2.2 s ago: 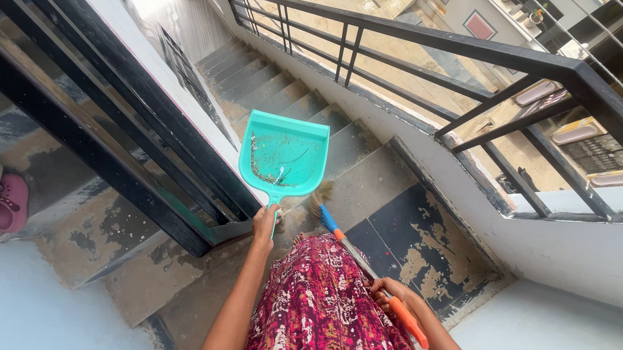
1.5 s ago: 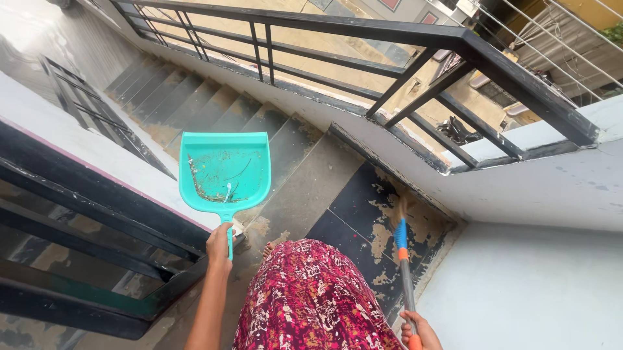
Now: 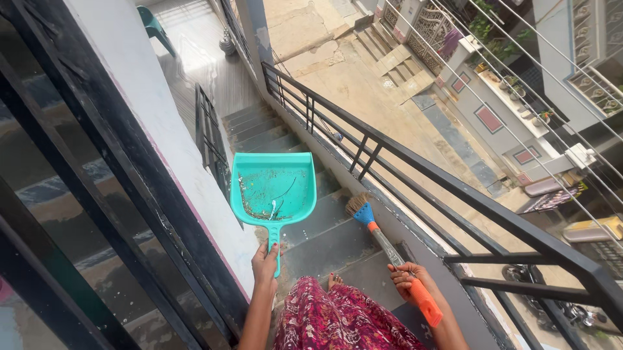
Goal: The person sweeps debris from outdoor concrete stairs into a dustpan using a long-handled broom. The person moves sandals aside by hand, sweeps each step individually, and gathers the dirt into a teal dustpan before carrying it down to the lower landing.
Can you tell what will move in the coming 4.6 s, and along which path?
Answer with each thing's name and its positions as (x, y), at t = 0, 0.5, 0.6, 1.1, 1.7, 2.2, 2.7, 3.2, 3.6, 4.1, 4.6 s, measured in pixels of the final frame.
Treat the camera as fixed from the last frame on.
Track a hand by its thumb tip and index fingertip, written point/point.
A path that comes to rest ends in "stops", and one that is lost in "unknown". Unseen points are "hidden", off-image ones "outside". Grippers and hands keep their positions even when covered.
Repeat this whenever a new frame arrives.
teal plastic dustpan: (274, 191) (257, 146) (258, 129) (242, 146) (235, 130) (230, 113) (224, 104) (224, 85) (226, 80) (243, 73) (275, 59)
broom with blue and orange metal handle: (383, 241) (361, 196) (353, 190) (323, 158) (312, 129) (296, 124) (274, 108) (275, 97) (274, 102) (281, 96) (289, 97)
left hand: (277, 244)/(276, 238) (261, 195)/(260, 190) (260, 175)/(260, 170) (241, 184)/(241, 183) (241, 156)/(241, 154) (229, 135)/(230, 135) (225, 125)/(225, 125) (225, 104)/(226, 104) (223, 96)/(224, 96) (229, 85)/(231, 86) (252, 64)/(256, 66)
right hand: (399, 266)/(392, 266) (373, 199)/(367, 204) (365, 193)/(359, 197) (334, 156)/(329, 160) (324, 127)/(320, 130) (308, 120)/(301, 124) (280, 101)/(278, 104) (279, 95)/(276, 98) (279, 98)/(279, 99) (288, 93)/(285, 94) (297, 99)/(292, 99)

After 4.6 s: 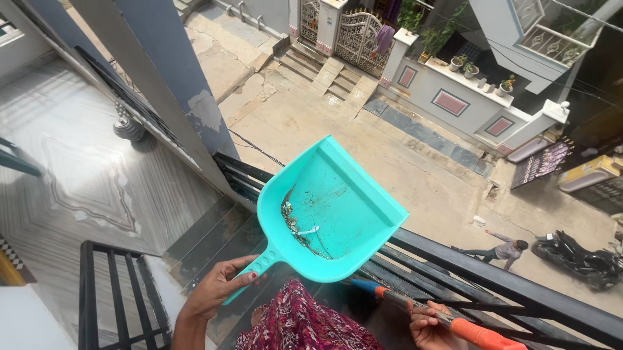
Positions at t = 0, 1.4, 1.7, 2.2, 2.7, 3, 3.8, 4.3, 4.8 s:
teal plastic dustpan: (326, 214) outside outside outside outside outside outside outside hidden
broom with blue and orange metal handle: (394, 297) outside outside outside outside outside outside outside outside
left hand: (254, 276)/(264, 260) (325, 319)/(333, 323) (357, 329)/(368, 330) outside outside outside outside outside outside
right hand: (431, 302)/(412, 303) outside outside outside outside outside outside outside outside

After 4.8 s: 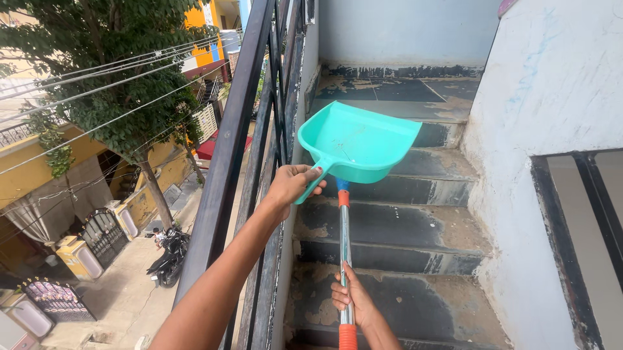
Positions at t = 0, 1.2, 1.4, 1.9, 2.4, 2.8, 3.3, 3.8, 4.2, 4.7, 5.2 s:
teal plastic dustpan: (357, 143) (331, 156) (331, 153) (332, 161) (332, 159) (334, 158) (335, 159) (338, 164) (335, 168) (331, 152) (329, 145)
broom with blue and orange metal handle: (345, 212) (413, 217) (427, 216) (434, 212) (430, 205) (429, 202) (426, 206) (412, 225) (422, 242) (392, 240) (402, 227)
left hand: (318, 170)/(321, 177) (310, 175)/(312, 184) (310, 175)/(312, 183) (311, 178)/(312, 186) (312, 178)/(312, 187) (313, 179)/(315, 187) (314, 179)/(315, 187) (318, 182)/(317, 189) (315, 183)/(316, 190) (314, 176)/(316, 183) (310, 171)/(313, 177)
right hand: (349, 260)/(341, 275) (411, 262)/(411, 276) (418, 257)/(417, 270) (425, 245)/(422, 256) (421, 241)/(417, 252) (421, 235)/(415, 247) (416, 243)/(411, 255) (397, 267)/(392, 281) (397, 286)/(391, 299) (379, 294)/(377, 310) (396, 272)/(394, 286)

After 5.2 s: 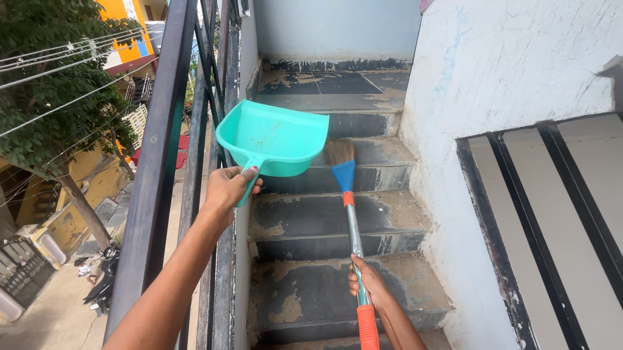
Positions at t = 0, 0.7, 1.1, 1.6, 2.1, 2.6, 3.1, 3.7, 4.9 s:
teal plastic dustpan: (272, 139) (273, 137) (277, 163) (272, 163) (271, 149) (278, 150) (280, 155) (288, 276) outside
broom with blue and orange metal handle: (351, 213) (383, 199) (378, 197) (369, 218) (370, 243) (314, 283) (311, 314) (326, 325) (314, 299)
left hand: (254, 168)/(258, 174) (255, 169)/(258, 175) (258, 179)/(260, 187) (257, 179)/(260, 186) (257, 174)/(260, 181) (263, 175)/(266, 182) (268, 176)/(270, 182) (282, 304)/(287, 311) outside
right hand: (350, 256)/(349, 270) (378, 235)/(376, 247) (375, 240)/(372, 252) (364, 271)/(359, 284) (348, 312)/(345, 327) outside outside outside outside

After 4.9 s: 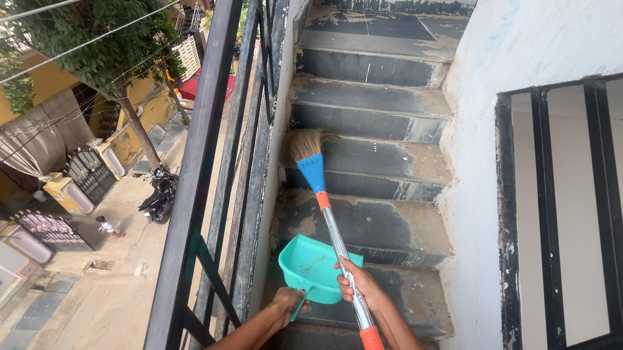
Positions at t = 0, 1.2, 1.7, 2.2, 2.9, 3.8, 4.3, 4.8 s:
teal plastic dustpan: (317, 268) (317, 266) (319, 269) (318, 259) (326, 265) (327, 264) (321, 229) (319, 231)
broom with blue and orange metal handle: (328, 214) (323, 209) (315, 209) (372, 229) (407, 221) (406, 213) (400, 204) (409, 230)
left hand: (303, 289)/(305, 297) (307, 290)/(310, 296) (310, 289)/(311, 296) (301, 280)/(304, 286) (308, 278)/(313, 287) (309, 280)/(313, 288) (303, 264)/(306, 268) (301, 261)/(305, 266)
right hand: (344, 256)/(338, 267) (343, 245)/(337, 263) (338, 249)/(331, 268) (387, 270)/(382, 289) (405, 262)/(400, 271) (393, 253)/(397, 256) (384, 242)/(388, 246) (380, 263)/(384, 269)

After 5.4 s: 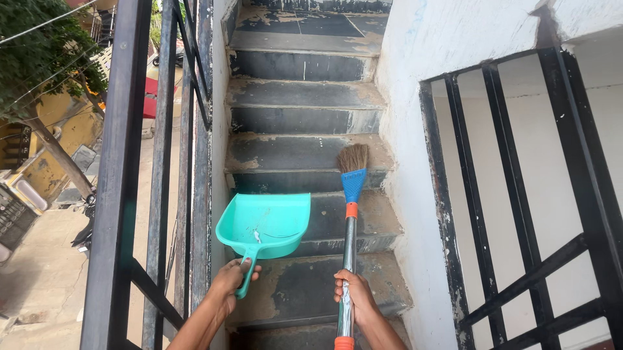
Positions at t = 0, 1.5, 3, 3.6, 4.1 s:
teal plastic dustpan: (263, 227) (241, 203) (255, 205) (254, 200) (253, 205)
broom with blue and orange metal handle: (350, 224) (300, 287) (369, 272) (355, 249) (357, 258)
left hand: (249, 260)/(254, 264) (229, 236)/(235, 239) (233, 242)/(240, 244) stops
right hand: (336, 278)/(339, 280) (332, 349)/outside (371, 300)/(363, 300) (346, 273)/(346, 278) (343, 279)/(348, 285)

